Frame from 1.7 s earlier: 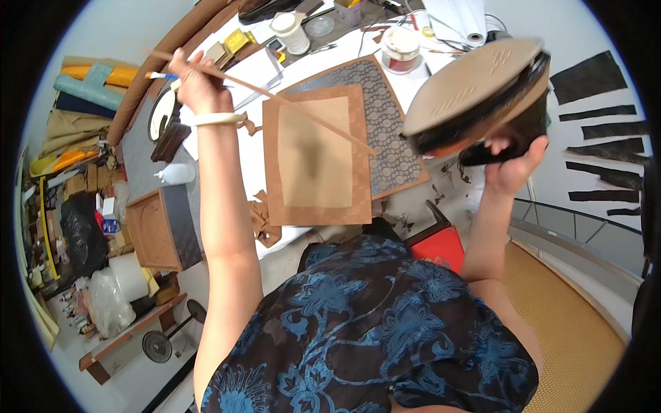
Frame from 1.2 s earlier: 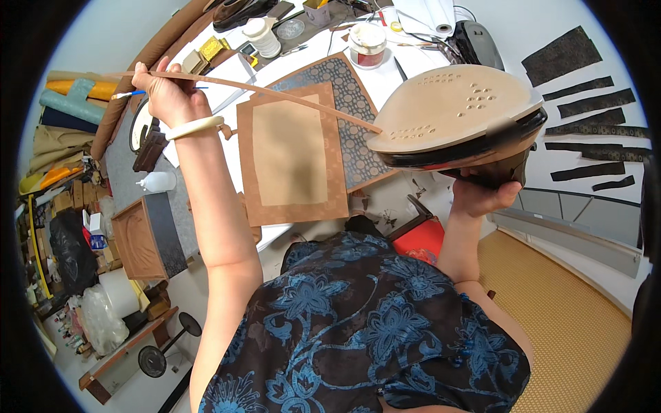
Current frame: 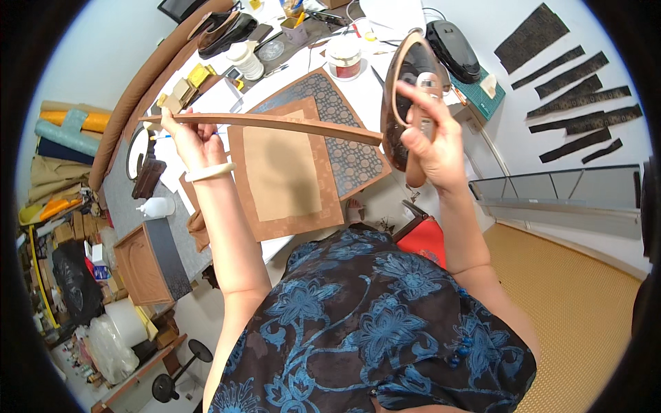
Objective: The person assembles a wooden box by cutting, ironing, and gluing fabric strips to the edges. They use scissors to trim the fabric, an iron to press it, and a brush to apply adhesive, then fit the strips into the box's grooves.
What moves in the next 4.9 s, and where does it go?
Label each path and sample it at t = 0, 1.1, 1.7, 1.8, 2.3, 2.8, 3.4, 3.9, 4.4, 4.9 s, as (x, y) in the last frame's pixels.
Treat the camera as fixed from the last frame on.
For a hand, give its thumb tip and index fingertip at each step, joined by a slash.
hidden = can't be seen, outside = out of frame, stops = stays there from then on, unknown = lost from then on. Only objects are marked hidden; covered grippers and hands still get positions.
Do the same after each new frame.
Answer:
black and bronze clothes iron: (415, 103) (432, 110) (437, 119) (441, 121) (426, 112) (381, 119) (390, 132) (374, 149) (461, 39) (465, 44)
long brown fabric-covered strip: (263, 121) (194, 143) (178, 154) (177, 156) (188, 139) (255, 101) (236, 95) (274, 89) (265, 77) (247, 132)
small blue glue brush: (165, 136) (171, 175) (158, 188) (160, 189) (167, 165) (219, 103) (205, 95) (250, 85) (245, 103) (240, 156)
left hand: (161, 112)/(191, 110) (214, 134)/(225, 112) (212, 152)/(217, 127) (212, 156)/(216, 129) (231, 136)/(222, 113) (282, 115)/(281, 88) (252, 104)/(258, 91) (292, 98)/(295, 87) (285, 101)/(286, 94) (274, 148)/(270, 144)
right hand: (393, 139)/(404, 92) (517, 129)/(460, 121) (528, 152)/(466, 142) (532, 156)/(470, 145) (519, 127)/(455, 131) (423, 53)/(392, 81) (434, 159)/(416, 83) (401, 180)/(374, 127) (479, 32)/(483, 33) (470, 27)/(478, 30)

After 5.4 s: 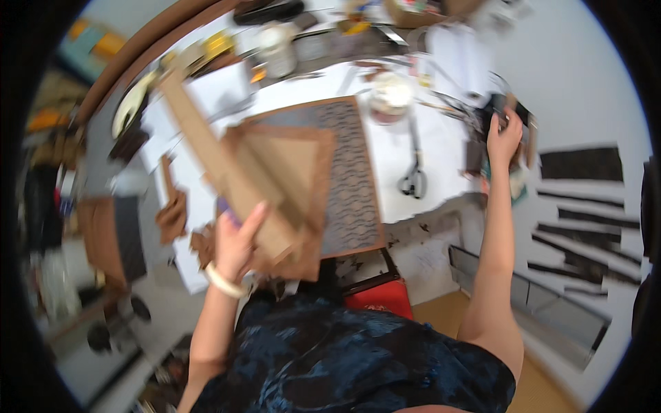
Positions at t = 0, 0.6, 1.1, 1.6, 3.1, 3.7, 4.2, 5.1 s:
black and bronze clothes iron: (510, 122) (501, 134) stops
long brown fabric-covered strip: (225, 167) (112, 241) (80, 250) (79, 222) (100, 262) (106, 265) stops
small blue glue brush: (225, 209) (144, 310) (116, 316) (166, 228) (154, 234) stops
left hand: (263, 208)/(262, 196) (142, 309)/(152, 310) (118, 318)/(121, 318) (165, 239)/(166, 230) (78, 241)/(84, 244) (86, 247)/(94, 250) (85, 249)/(92, 253) (87, 254)/(94, 259)
right hand: (495, 114)/(506, 109) (164, 295)/(163, 289) (111, 283)/(110, 275) (103, 260)/(103, 251) (124, 275)/(127, 271) (128, 278)/(129, 275) (127, 277)/(128, 274) (127, 282)/(129, 280)

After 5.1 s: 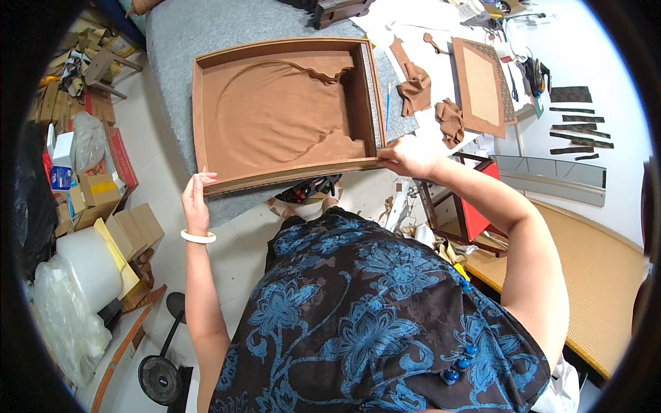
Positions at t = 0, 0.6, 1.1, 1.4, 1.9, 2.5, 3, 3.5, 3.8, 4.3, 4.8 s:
long brown fabric-covered strip: (292, 173) (298, 170) (299, 174) (299, 175) (302, 173) (302, 170) (299, 167) (305, 174) (306, 172) (310, 171) (305, 176)
left hand: (195, 176)/(212, 184) (198, 174)/(209, 181) (208, 179)/(213, 184) (208, 179)/(213, 186) (210, 181)/(215, 187) (211, 181)/(211, 184) (213, 170)/(210, 176) (217, 185)/(213, 187) (215, 187)/(212, 188) (220, 187)/(217, 188) (221, 187)/(224, 187)
right hand: (385, 166)/(387, 162) (382, 160)/(386, 155) (384, 165)/(384, 163) (383, 155)/(380, 147) (385, 152)/(385, 146) (385, 156)/(385, 141) (387, 155)/(385, 148) (396, 169)/(387, 161) (395, 168)/(391, 163) (397, 167)/(391, 160) (392, 158)/(389, 153)

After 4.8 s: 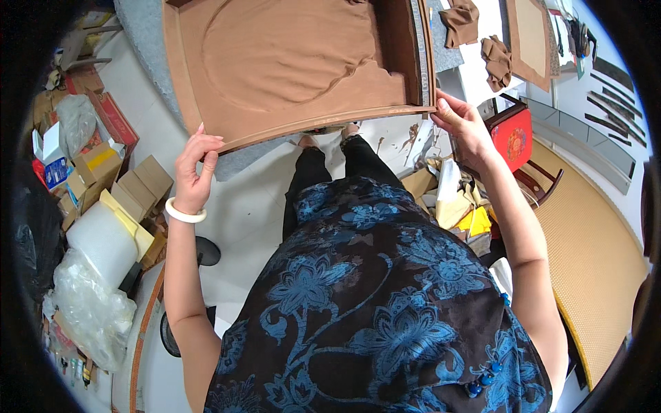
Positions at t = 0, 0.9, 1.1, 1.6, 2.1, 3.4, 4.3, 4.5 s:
long brown fabric-covered strip: (325, 122) (337, 124) (343, 121) (354, 121) (351, 120) (302, 129) (306, 130) (300, 125)
left hand: (216, 149)/(220, 148) (224, 158)/(225, 151) (225, 160)/(224, 152) (253, 146)/(255, 134) (256, 137)/(257, 134) (415, 96)/(397, 96) (412, 115)/(400, 114) (411, 104)/(403, 98)
right hand: (438, 102)/(431, 92) (439, 114)/(443, 93) (442, 123)/(446, 114) (441, 114)/(434, 105) (436, 111)/(431, 107) (422, 102)/(415, 99) (417, 103)/(416, 96) (417, 98)/(417, 92)

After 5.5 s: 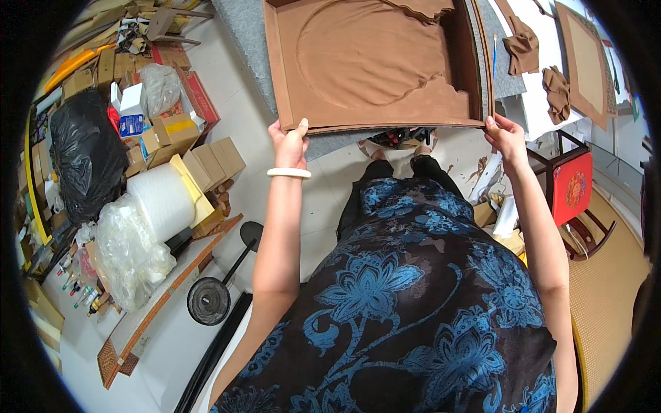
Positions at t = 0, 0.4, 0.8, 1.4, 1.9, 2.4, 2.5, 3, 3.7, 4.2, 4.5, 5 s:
long brown fabric-covered strip: (395, 126) (392, 117) (392, 121) (390, 122) (389, 123) (381, 125) (379, 124) (364, 119) (377, 139) (394, 153) (401, 158) (409, 149)
left hand: (307, 120)/(286, 118) (301, 115)/(278, 118) (300, 120)/(280, 118) (300, 124)/(287, 120) (296, 127)/(288, 124) (304, 131)/(295, 127) (304, 130)/(295, 126) (284, 141)/(281, 136) (316, 141)/(306, 131) (335, 143)/(333, 130) (284, 130)/(269, 128) (302, 120)/(284, 108)
right hand: (486, 115)/(490, 113) (484, 113)/(482, 115) (479, 115)/(481, 122) (481, 119)/(489, 121) (473, 96)/(483, 87) (360, 135)/(360, 125) (357, 136)/(356, 127) (376, 143)/(378, 131) (347, 128)/(352, 122) (437, 180)/(436, 163) (494, 153)/(496, 150) (498, 134)/(500, 130)

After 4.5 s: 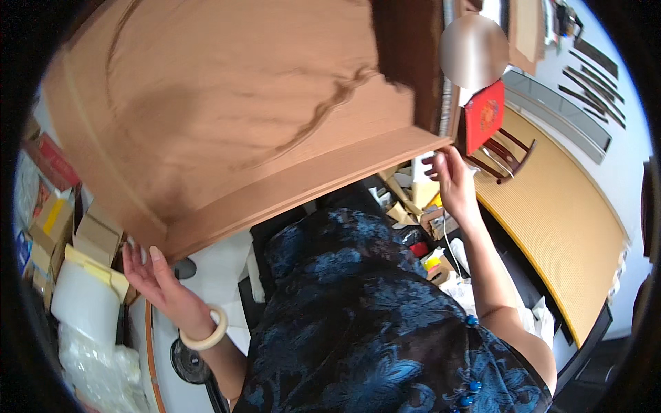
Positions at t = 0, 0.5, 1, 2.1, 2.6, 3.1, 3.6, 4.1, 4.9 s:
long brown fabric-covered strip: (310, 184) (320, 175) (314, 160) (321, 161) (284, 175) (282, 191) (293, 194) (276, 155) (113, 128)
brown fabric-lined box: (248, 93) (248, 93) (248, 93) (248, 93) (248, 93) (243, 95) (243, 92) (242, 42) (202, 29)
left hand: (154, 256)/(134, 249) (168, 240)/(134, 233) (269, 202)/(265, 193) (255, 204)/(256, 192) (142, 262)/(125, 255) (190, 228)/(165, 233) (193, 226)/(178, 220) (239, 183)/(230, 169) (54, 91)/(57, 91)
right hand: (436, 156)/(434, 145) (446, 140)/(441, 124) (433, 142)/(457, 126) (456, 112)/(439, 108) (338, 187)/(332, 167) (270, 222)/(259, 198) (342, 131)/(337, 95) outside outside

